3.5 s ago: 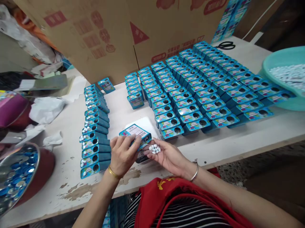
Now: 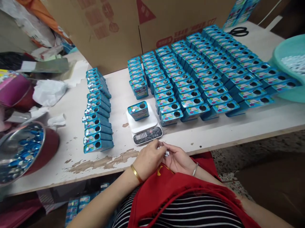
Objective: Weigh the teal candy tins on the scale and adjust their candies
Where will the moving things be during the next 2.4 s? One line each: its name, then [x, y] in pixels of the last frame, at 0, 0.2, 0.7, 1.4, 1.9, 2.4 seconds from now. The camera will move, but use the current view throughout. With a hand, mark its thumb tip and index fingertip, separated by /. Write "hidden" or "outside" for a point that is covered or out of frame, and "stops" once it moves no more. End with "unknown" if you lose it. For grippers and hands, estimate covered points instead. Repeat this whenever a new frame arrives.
handful of white candies: [167, 153] [161, 145] [154, 125] [156, 117] [155, 118] hidden
left hand: [162, 153]/[164, 153] [157, 144]/[160, 144] [142, 104]/[143, 103] [153, 120]/[154, 119] [142, 103]/[143, 103] [153, 119]/[158, 117]
right hand: [161, 143]/[159, 142] [157, 135]/[155, 134] [154, 118]/[146, 117] [163, 104]/[147, 103] [164, 107]/[151, 107] [164, 101]/[148, 100]

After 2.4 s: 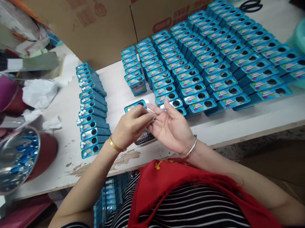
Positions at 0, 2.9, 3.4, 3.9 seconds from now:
left hand: [153, 123]/[158, 119] [121, 125]/[122, 119] [124, 141]/[126, 135] [126, 146]/[128, 140]

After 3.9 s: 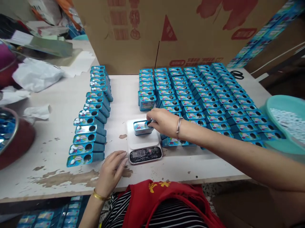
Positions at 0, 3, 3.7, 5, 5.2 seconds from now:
right hand: [150, 124]/[148, 123] [221, 89]/[219, 88] [148, 125]/[144, 123] [146, 119]/[143, 114] [148, 121]/[143, 115]

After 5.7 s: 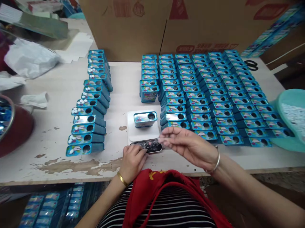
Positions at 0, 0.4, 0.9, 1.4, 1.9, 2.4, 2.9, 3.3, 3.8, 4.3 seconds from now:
teal candy tin: [145, 119] [145, 119] [145, 119] [149, 105] [153, 97] stops
teal candy tin: [84, 149] [84, 149] [84, 149] [84, 149] [84, 149] [84, 151] [144, 131] [148, 141] stops
left hand: [146, 155]/[147, 152] [152, 131]/[153, 129] [139, 110]/[140, 104] [152, 110]/[151, 100] [146, 110]/[144, 97] [85, 159]/[86, 156] [146, 135]/[144, 133] [133, 129]/[132, 121] [130, 156]/[132, 147] [143, 162]/[146, 148]
right hand: [166, 138]/[164, 133] [165, 155]/[161, 155] [170, 155]/[165, 160] [171, 152]/[165, 157] [168, 153]/[162, 149] [161, 152]/[157, 147] [156, 150]/[158, 155] [162, 157]/[164, 162] [167, 169]/[169, 172] [169, 161]/[171, 158]

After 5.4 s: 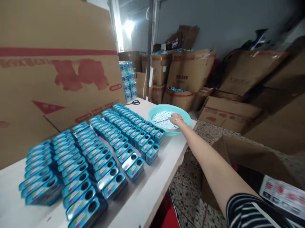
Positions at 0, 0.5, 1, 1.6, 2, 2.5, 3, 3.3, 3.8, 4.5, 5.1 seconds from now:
right hand: [168, 118]/[171, 117] [161, 122]/[162, 122] [168, 118]/[164, 119] outside outside outside outside outside outside outside outside

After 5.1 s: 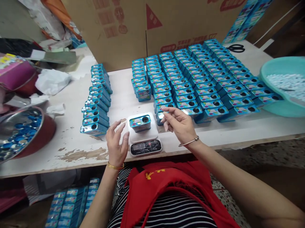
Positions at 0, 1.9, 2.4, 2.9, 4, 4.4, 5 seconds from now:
teal candy tin: [93, 129] [93, 129] [93, 129] [93, 129] [93, 129] [94, 131] [142, 120]
left hand: [127, 133]/[126, 123] [138, 129]/[132, 112] [121, 145]/[119, 139] [121, 148]/[121, 143] [133, 105]/[127, 94] [96, 136]/[96, 134] [147, 122]/[145, 119]

